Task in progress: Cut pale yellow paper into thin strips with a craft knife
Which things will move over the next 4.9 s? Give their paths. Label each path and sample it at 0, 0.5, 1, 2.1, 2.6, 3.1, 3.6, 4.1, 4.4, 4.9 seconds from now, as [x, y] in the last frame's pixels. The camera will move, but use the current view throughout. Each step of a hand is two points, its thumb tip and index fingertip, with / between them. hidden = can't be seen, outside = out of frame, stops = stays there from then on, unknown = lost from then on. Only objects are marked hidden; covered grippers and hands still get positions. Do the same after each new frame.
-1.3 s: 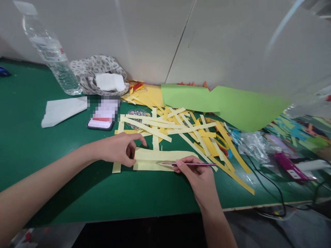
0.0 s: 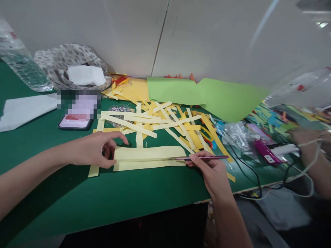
pink craft knife: [200, 158] [218, 160] [181, 164] [175, 161] [207, 159] [226, 165] [155, 164] [144, 165] stops
left hand: [118, 163]/[127, 145] [119, 162]/[127, 146] [116, 163]/[126, 146] [114, 163]/[126, 145] [115, 162]/[126, 145] [116, 162]/[126, 145] [112, 163]/[126, 145] [109, 164]/[126, 145] stops
right hand: [189, 154]/[191, 158] [208, 155]/[208, 159] [167, 159]/[169, 162] [163, 157]/[166, 160] [193, 156]/[196, 158] [212, 159]/[215, 161] [140, 160]/[144, 164] [129, 162]/[134, 166] stops

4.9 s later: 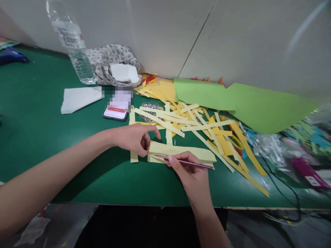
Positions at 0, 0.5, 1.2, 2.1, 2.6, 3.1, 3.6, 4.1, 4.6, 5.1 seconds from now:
pink craft knife: [184, 163] [183, 161] [196, 161] [180, 167] [179, 173] [179, 172] [179, 172] [186, 173] [186, 178] [181, 175]
right hand: [169, 156]/[172, 160] [168, 156]/[171, 160] [182, 155]/[185, 160] [168, 163]/[169, 165] [167, 167]/[168, 172] [167, 166]/[167, 169] [168, 167]/[167, 170] [175, 166]/[175, 170] [174, 170]/[174, 173] [170, 170]/[170, 171]

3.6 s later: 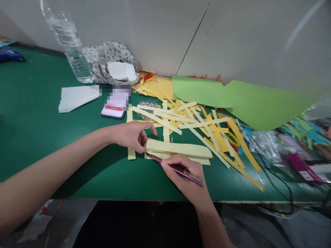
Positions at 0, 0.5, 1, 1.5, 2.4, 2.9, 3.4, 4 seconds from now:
pink craft knife: [174, 168] [182, 169] [181, 173] [177, 170] [177, 176] [177, 176] [212, 175] [199, 177]
left hand: [145, 151]/[155, 137] [144, 151]/[156, 138] [147, 153]/[156, 139] [145, 153]/[156, 140] [150, 149]/[155, 136] [152, 146]/[156, 135] [152, 149]/[153, 140] [156, 152]/[156, 140]
right hand: [164, 163]/[164, 166] [171, 162]/[171, 166] [170, 166]/[170, 169] [166, 166]/[166, 167] [167, 171]/[166, 173] [168, 172]/[166, 174] [200, 168]/[200, 171] [187, 170]/[187, 172]

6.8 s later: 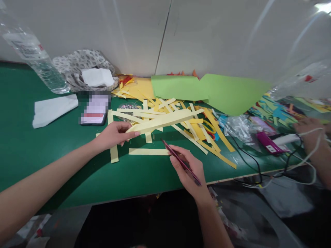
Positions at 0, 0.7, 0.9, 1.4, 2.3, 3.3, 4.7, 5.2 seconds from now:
pink craft knife: [181, 162] [186, 158] [183, 152] [203, 155] [174, 165] [184, 172] [178, 159] [172, 156]
folded pale yellow paper sheet: [160, 121] [173, 137] [177, 125] [208, 124] [158, 152] [159, 147] [162, 149] [163, 153]
left hand: [140, 136]/[126, 138] [144, 146]/[138, 142] [146, 154]/[143, 143] [144, 141]/[143, 135] [138, 157]/[147, 145] [133, 157]/[144, 145] [133, 150]/[143, 143] [134, 152]/[145, 143]
right hand: [172, 158]/[169, 149] [170, 147]/[178, 144] [163, 141]/[177, 145] [179, 143]/[181, 153] [162, 160]/[167, 153] [171, 160]/[171, 163] [156, 155]/[161, 156] [152, 154]/[158, 159]

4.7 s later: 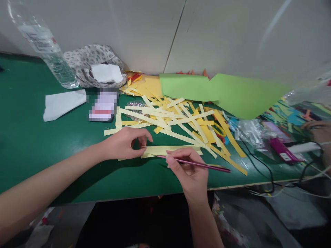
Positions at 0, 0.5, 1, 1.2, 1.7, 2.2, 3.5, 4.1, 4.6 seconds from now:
pink craft knife: [191, 163] [183, 159] [172, 166] [170, 165] [170, 165] [170, 165] [170, 165] [172, 164] [182, 161]
left hand: [142, 149]/[151, 143] [143, 152]/[154, 143] [139, 154]/[152, 143] [138, 153]/[153, 142] [138, 153]/[152, 142] [138, 154]/[151, 143] stops
right hand: [167, 157]/[172, 158] [162, 155]/[167, 160] [155, 159]/[159, 163] [153, 159]/[157, 162] [154, 158]/[159, 163] [154, 158]/[158, 163] [154, 158]/[159, 163] [155, 158]/[161, 162] [163, 156]/[168, 159]

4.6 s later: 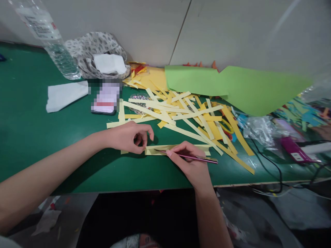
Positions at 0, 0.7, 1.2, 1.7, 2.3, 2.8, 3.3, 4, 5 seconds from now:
pink craft knife: [187, 156] [194, 157] [192, 157] [200, 158] [221, 157] [246, 158] [268, 174] [195, 159] [230, 157]
left hand: [142, 150]/[152, 142] [142, 150]/[152, 142] [156, 154]/[152, 149] [155, 150]/[151, 149] stops
right hand: [167, 150]/[172, 154] [173, 151]/[179, 154] [172, 152]/[176, 156] [180, 152]/[185, 155] [201, 151]/[205, 154] [221, 151]/[224, 153] [233, 159]/[240, 162] [175, 152]/[180, 157] [209, 152]/[212, 153]

